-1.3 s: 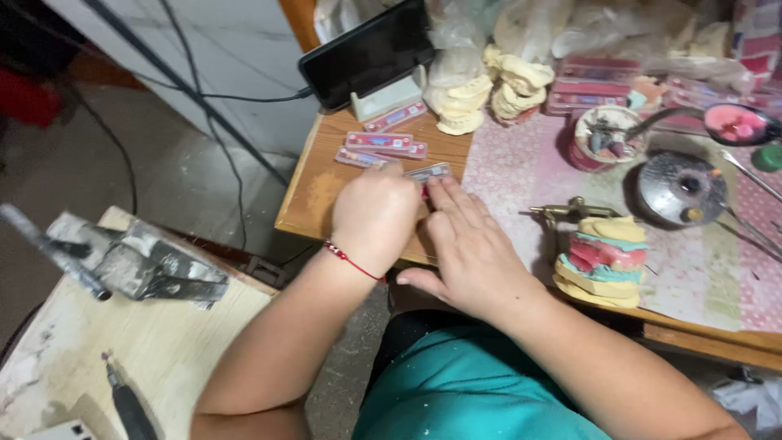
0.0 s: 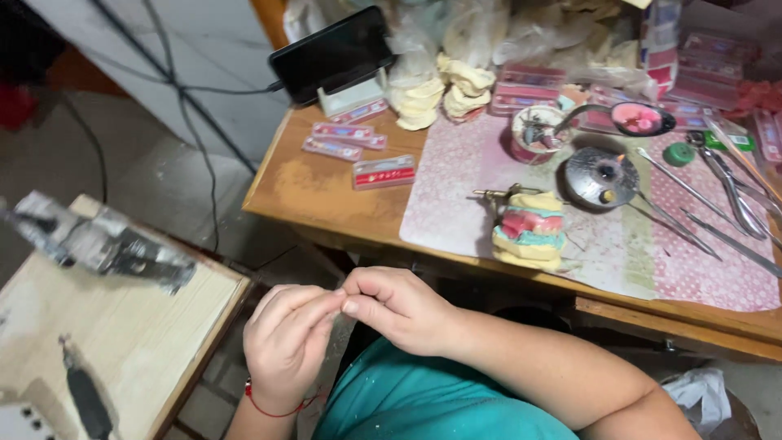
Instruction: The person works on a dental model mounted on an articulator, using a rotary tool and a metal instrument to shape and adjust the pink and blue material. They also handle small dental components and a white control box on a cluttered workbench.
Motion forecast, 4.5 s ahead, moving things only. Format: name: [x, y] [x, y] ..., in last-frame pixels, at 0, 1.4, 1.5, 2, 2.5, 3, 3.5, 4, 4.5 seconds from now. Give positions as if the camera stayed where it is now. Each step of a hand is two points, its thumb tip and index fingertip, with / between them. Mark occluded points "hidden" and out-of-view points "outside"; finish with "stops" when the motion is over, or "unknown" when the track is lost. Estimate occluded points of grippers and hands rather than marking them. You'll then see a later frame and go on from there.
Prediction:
rotary tool handpiece with pink bit: [84, 394] [107, 403] [130, 401] [196, 355] [183, 357] [194, 374] [207, 366] [219, 358] [216, 359]
small artificial tooth: [341, 295] hidden hidden hidden hidden [163, 393] [173, 384] [182, 380] [188, 377]
left hand: [336, 303]/[343, 296] [155, 419]/[151, 424] [175, 420]/[168, 423] outside [137, 398]/[135, 398] [163, 390]/[160, 390] [174, 381]/[169, 381] [180, 377]/[178, 380] [186, 375]/[184, 378]
right hand: [344, 304]/[347, 311] [113, 384]/[134, 388] [126, 376]/[122, 390] [178, 343]/[181, 344] [188, 369]/[188, 359] [187, 394]/[230, 371] [200, 379]/[235, 367] [214, 371]/[242, 360] [209, 375]/[243, 355]

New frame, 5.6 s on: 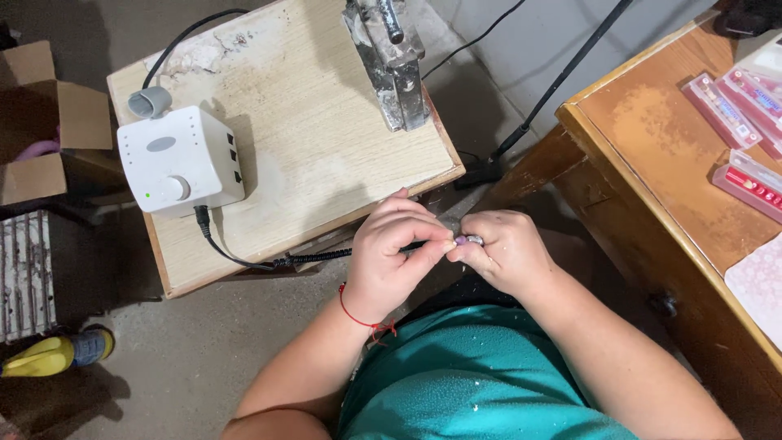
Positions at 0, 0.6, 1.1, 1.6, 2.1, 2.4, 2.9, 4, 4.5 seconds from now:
rotary tool handpiece with pink bit: [474, 241] [471, 243] [472, 243] [471, 245] [471, 244] [471, 244] [503, 236] [482, 214] [480, 214]
left hand: [453, 239]/[446, 239] [453, 240]/[449, 239] [453, 246]/[449, 243] [451, 247]/[447, 246] [452, 245]/[451, 243] [452, 245]/[451, 241] [449, 239]/[450, 232] [371, 222]/[372, 217] [232, 205]/[246, 197]
right hand: [447, 248]/[468, 245] [447, 246]/[458, 248] [445, 255]/[466, 248] [444, 257]/[469, 246] [444, 253]/[462, 250] [445, 252]/[461, 251] [450, 241]/[450, 239] [475, 235]/[488, 208] [456, 246]/[477, 208]

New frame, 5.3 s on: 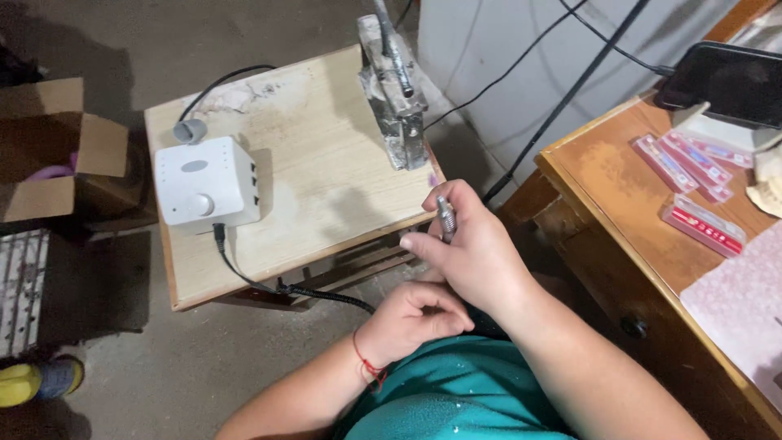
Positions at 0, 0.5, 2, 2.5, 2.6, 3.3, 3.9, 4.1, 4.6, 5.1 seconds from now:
rotary tool handpiece with pink bit: [447, 222] [305, 180] hidden hidden hidden hidden hidden hidden hidden hidden
left hand: [467, 323]/[468, 324] [327, 207]/[323, 205] outside outside outside outside outside outside outside outside
right hand: [405, 242]/[430, 214] [468, 281]/[469, 249] outside outside outside outside outside outside outside outside

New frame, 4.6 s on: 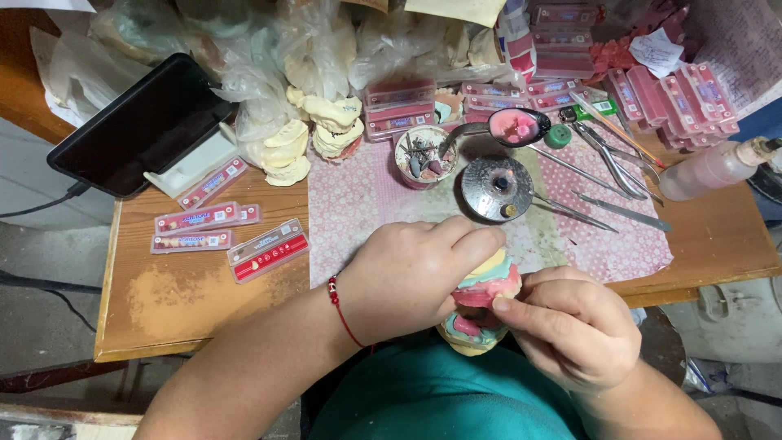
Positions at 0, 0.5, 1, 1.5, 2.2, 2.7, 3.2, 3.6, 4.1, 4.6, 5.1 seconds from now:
dental model on brass articulator: [479, 296] [460, 287] [444, 282] [445, 278] [451, 279] [452, 279] [450, 281] stops
left hand: [470, 288]/[494, 241] [452, 281]/[479, 235] [438, 267]/[458, 223] [401, 279]/[416, 269] [442, 289]/[446, 302] [440, 286]/[446, 299] [431, 287]/[441, 302] [438, 285]/[446, 300] [439, 288]/[445, 301] [436, 289]/[448, 293] [438, 291]/[444, 288]
right hand: [506, 321]/[500, 301] [493, 291]/[522, 241] [464, 271]/[459, 234] [466, 270]/[459, 242] [468, 276]/[459, 248] stops

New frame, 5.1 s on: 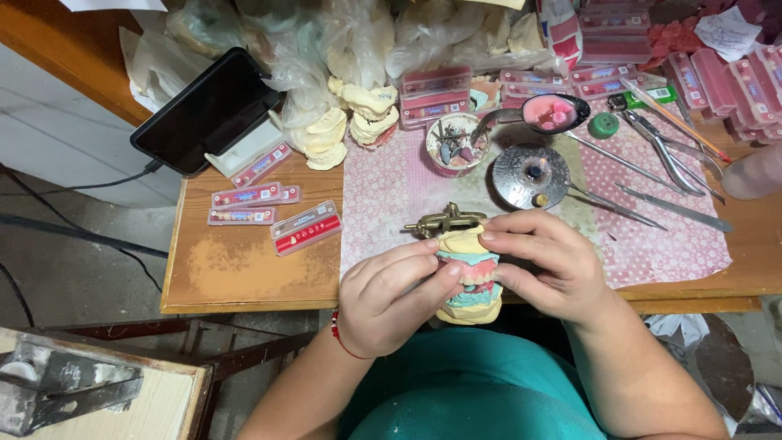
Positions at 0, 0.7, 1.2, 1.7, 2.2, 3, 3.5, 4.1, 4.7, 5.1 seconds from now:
dental model on brass articulator: [469, 269] [471, 264] [469, 265] [467, 264] [463, 254] [451, 231] [454, 226] [456, 235] [452, 235] [443, 220]
flat metal wax knife: [677, 209] [677, 209] [677, 209] [677, 209] [677, 209] [677, 209] [677, 209] [672, 214] [501, 273] [487, 266]
left hand: [458, 274]/[462, 271] [452, 272]/[458, 241] [449, 272]/[458, 244] [451, 272]/[461, 235] [439, 235]/[444, 184] [433, 256]/[427, 180] [434, 244]/[421, 179] [439, 253]/[433, 174] [438, 252]/[433, 184] [414, 187]/[413, 166]
right hand: [493, 268]/[485, 240] [502, 277]/[486, 230] [471, 315]/[480, 233] [470, 312]/[481, 232] [477, 315]/[498, 231] [473, 291]/[491, 237] [505, 265]/[511, 234] [696, 232]/[681, 215] [506, 280]/[525, 277] [488, 281]/[524, 265]

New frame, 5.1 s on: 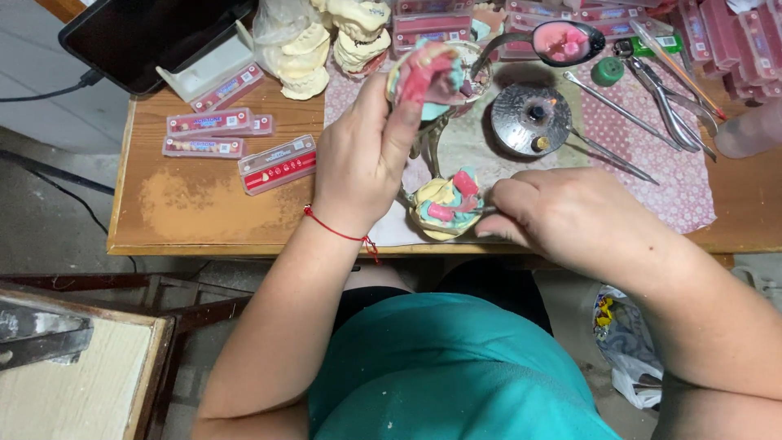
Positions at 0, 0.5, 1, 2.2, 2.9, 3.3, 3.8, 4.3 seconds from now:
dental model on brass articulator: [440, 153] [425, 149] [419, 148] stops
flat metal wax knife: [481, 210] [469, 197] [463, 201] [460, 199] [458, 200] [457, 201] [457, 202] [453, 207]
left hand: [412, 105]/[408, 90] [391, 92]/[384, 115] [390, 94]/[375, 120] [384, 95]/[373, 121] [385, 96]/[378, 116] stops
right hand: [479, 229]/[518, 214] [469, 220]/[511, 193] [474, 225]/[502, 188] [466, 218]/[508, 184] [465, 219]/[506, 185] stops

